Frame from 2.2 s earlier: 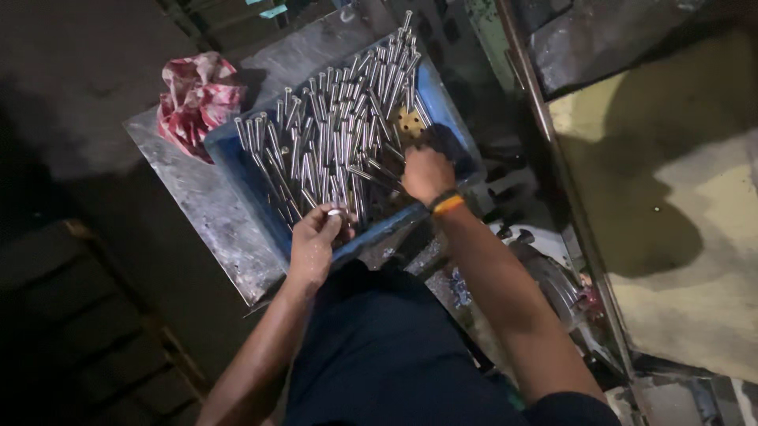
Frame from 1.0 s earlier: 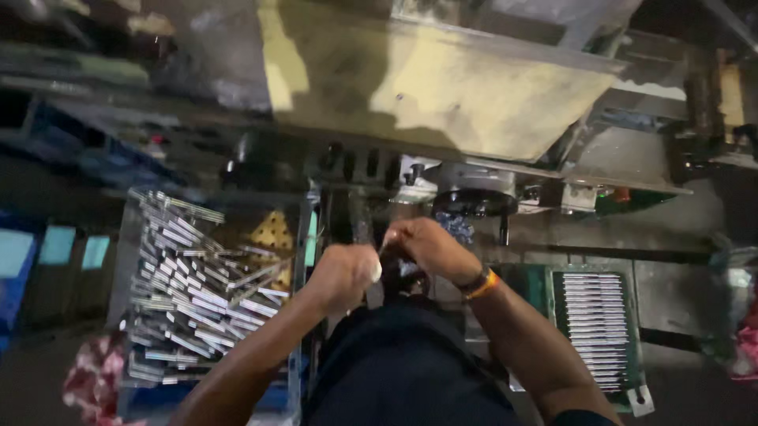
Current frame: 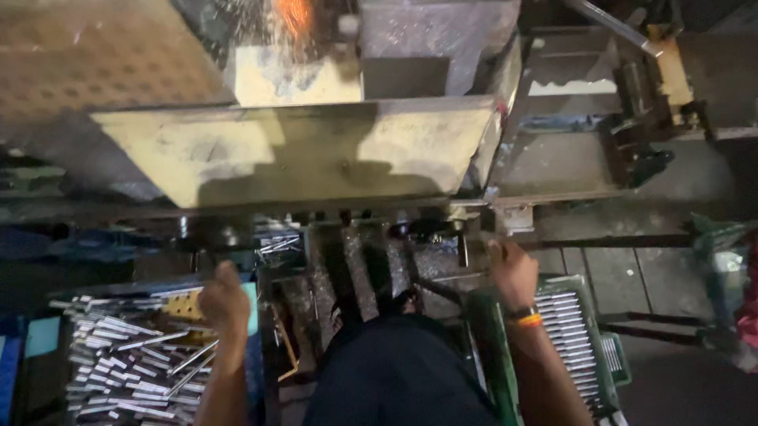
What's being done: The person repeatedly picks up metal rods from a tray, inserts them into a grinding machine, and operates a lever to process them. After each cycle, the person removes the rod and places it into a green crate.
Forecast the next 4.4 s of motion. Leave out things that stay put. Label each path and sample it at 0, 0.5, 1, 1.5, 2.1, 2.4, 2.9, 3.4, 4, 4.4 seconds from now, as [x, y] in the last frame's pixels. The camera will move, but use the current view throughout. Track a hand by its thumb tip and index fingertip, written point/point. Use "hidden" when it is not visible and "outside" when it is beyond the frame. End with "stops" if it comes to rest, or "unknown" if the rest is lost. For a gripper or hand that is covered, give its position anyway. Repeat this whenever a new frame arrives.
steel tailstock lever: [616, 26] [616, 26] [616, 26] [616, 26] [616, 26] [616, 26] [616, 26] [616, 26] [567, 1] outside
small hex key: hidden [470, 265] [478, 261] [479, 261] [474, 265] [474, 261] [492, 222] [524, 155] hidden hidden
steel rod: hidden hidden hidden hidden hidden hidden hidden [328, 25] [327, 15] [319, 8]
left hand: [228, 264]/[233, 286] [204, 266]/[202, 286] [202, 265]/[207, 292] [200, 262]/[206, 292] [204, 268]/[212, 293] [201, 268]/[210, 289] [262, 126]/[271, 139] outside outside outside
right hand: [491, 244]/[497, 251] [502, 253]/[513, 261] [503, 253]/[511, 259] [502, 253]/[511, 255] [502, 255]/[510, 261] [503, 255]/[510, 259] [521, 214]/[526, 223] [512, 148]/[517, 147] [598, 53]/[619, 26] [600, 40]/[616, 17]

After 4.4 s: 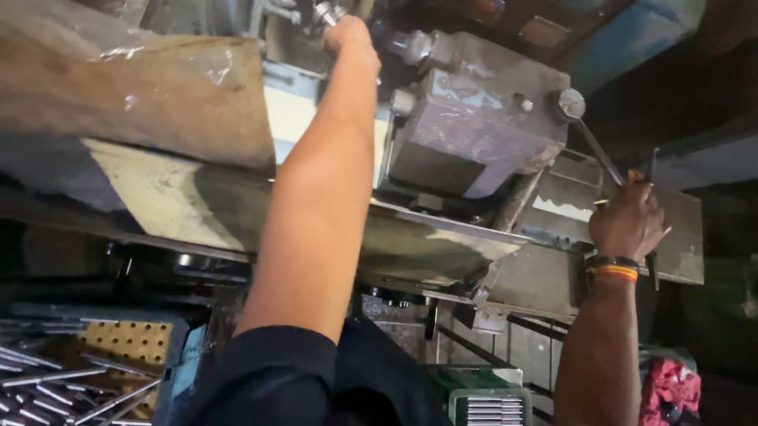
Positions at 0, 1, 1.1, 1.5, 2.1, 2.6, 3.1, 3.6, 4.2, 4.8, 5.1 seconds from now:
steel tailstock lever: [600, 151] [597, 159] [605, 156] [616, 177] [616, 177] hidden hidden hidden hidden hidden hidden
round metal drive clamp: [324, 13] [286, 23] [285, 22] [354, 124] [452, 270] [535, 394] hidden hidden hidden hidden hidden
steel rod: [350, 30] [336, 35] [338, 34] [409, 80] [592, 201] [532, 417] outside outside outside outside outside
steel rod: [364, 48] [350, 24] [349, 22] [380, 37] [488, 89] hidden hidden hidden hidden hidden hidden
left hand: [346, 15]/[350, 17] [314, 2]/[313, 10] [312, 4]/[313, 11] unknown
right hand: [616, 200]/[635, 186] [607, 216]/[641, 202] [606, 213]/[647, 203] [538, 327]/[552, 300] [471, 343]/[475, 329] outside outside outside outside outside outside

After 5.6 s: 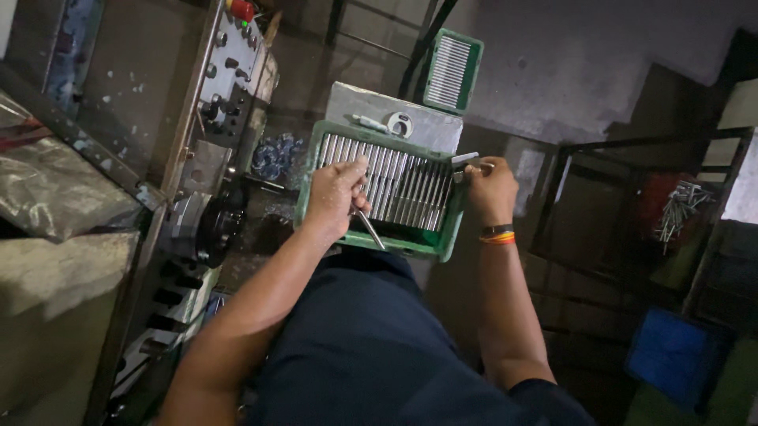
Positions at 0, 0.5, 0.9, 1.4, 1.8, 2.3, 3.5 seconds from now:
round metal drive clamp: hidden hidden [347, 172] [206, 252] [192, 396] outside [218, 407]
steel rod: [366, 222] [372, 206] [376, 193] [401, 200] hidden hidden hidden
left hand: [363, 159]/[359, 180] [388, 181]/[364, 199] [341, 143]/[348, 167] [179, 236]/[202, 250] [163, 396]/[182, 398] outside [198, 408]/[219, 405]
right hand: [471, 169]/[486, 163] [391, 183]/[385, 204] [371, 197]/[381, 201] [390, 214]/[402, 185] [365, 217]/[375, 187] outside [211, 389]/[225, 396]

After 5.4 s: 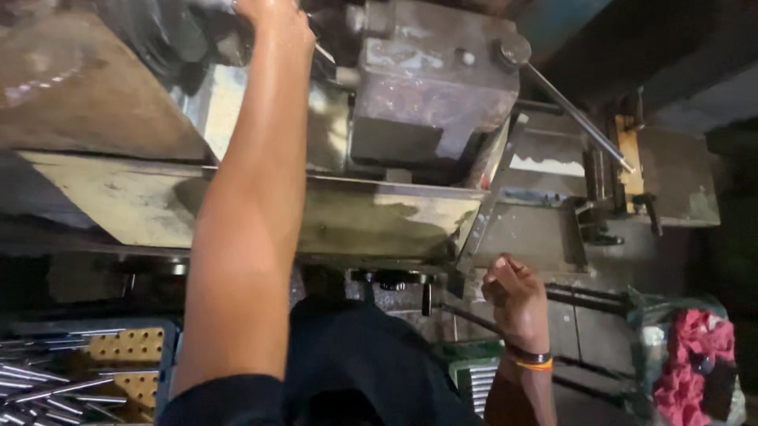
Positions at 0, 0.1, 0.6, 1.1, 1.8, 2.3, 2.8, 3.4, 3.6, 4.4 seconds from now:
steel tailstock lever: [578, 116] [578, 116] [558, 105] [560, 109] [558, 118] [579, 126] [579, 126] hidden hidden hidden
round metal drive clamp: hidden [235, 9] [238, 14] [258, 37] [248, 63] [224, 38] [341, 168] [556, 406] [552, 418] outside
small hex key: hidden [505, 266] [572, 167] hidden hidden hidden hidden [547, 407] [558, 424] hidden
steel rod: hidden [252, 14] [279, 22] [281, 32] [283, 46] [242, 40] [352, 166] [564, 409] [562, 422] outside
steel rod: hidden [319, 70] [305, 46] [307, 49] [261, 17] [282, 18] [282, 18] hidden hidden hidden
right hand: [499, 262]/[493, 280] [491, 263]/[489, 277] [594, 156]/[615, 130] [589, 161]/[602, 154] [583, 169]/[614, 157] [536, 280]/[558, 259] [475, 321]/[471, 307] [563, 415]/[545, 403] outside/[554, 424] outside

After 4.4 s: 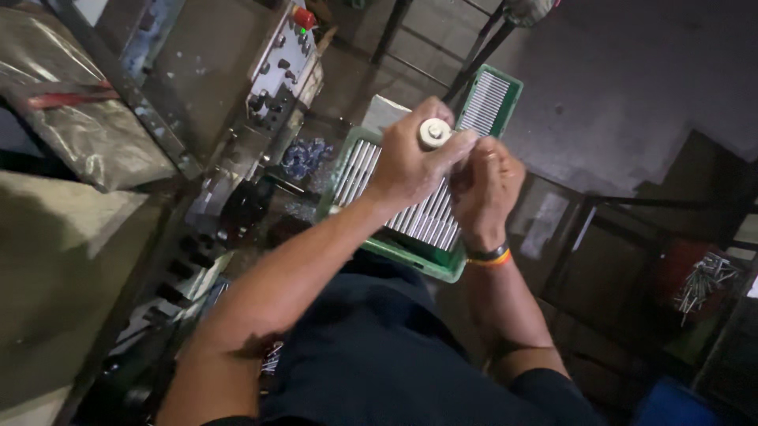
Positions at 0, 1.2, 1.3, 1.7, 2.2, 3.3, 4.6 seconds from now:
round metal drive clamp: [435, 133] [192, 349] [198, 382] outside outside outside [259, 302]
left hand: [474, 138]/[452, 135] [177, 349]/[198, 341] [171, 386]/[194, 374] outside outside outside [254, 316]/[261, 315]
right hand: [485, 144]/[466, 168] [365, 217]/[367, 187] [309, 229]/[304, 203] outside outside outside [251, 273]/[263, 281]

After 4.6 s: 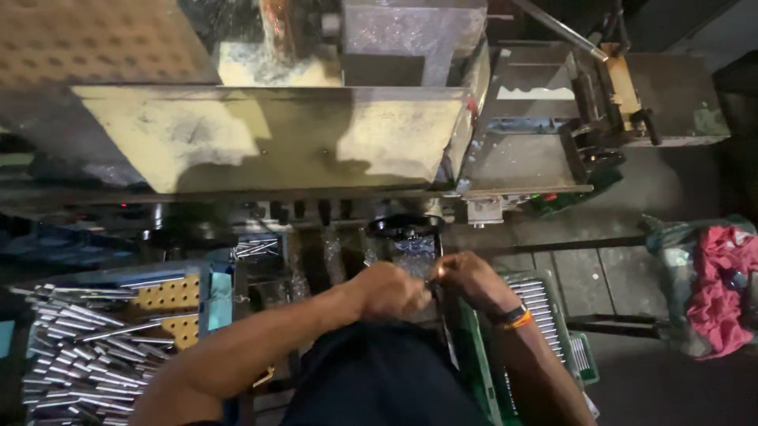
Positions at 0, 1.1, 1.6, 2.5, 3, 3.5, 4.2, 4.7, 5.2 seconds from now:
steel tailstock lever: [559, 28] [559, 28] [559, 28] [559, 28] [559, 28] [526, 10] [528, 10] [533, 16] [544, 23]
round metal drive clamp: [426, 288] [481, 167] [447, 64] hidden hidden hidden outside outside outside
round metal drive clamp: hidden outside outside outside outside outside [226, 2] [226, 5] [200, 1]
small hex key: [436, 276] hidden hidden hidden [488, 122] [516, 90] [546, 57] [551, 70] hidden
steel rod: hidden hidden hidden outside outside outside [275, 12] [272, 15] [214, 16]
steel rod: hidden hidden hidden outside [291, 7] outside outside outside outside
left hand: [421, 291]/[408, 295] [482, 178]/[467, 200] [452, 98]/[446, 115] outside outside outside outside outside outside
right hand: [437, 268]/[434, 280] [485, 230]/[487, 248] [482, 212]/[479, 225] [460, 181]/[456, 198] [479, 124]/[480, 113] [554, 45]/[572, 24] [556, 53]/[576, 24] [559, 66]/[596, 25] [489, 242]/[497, 231]

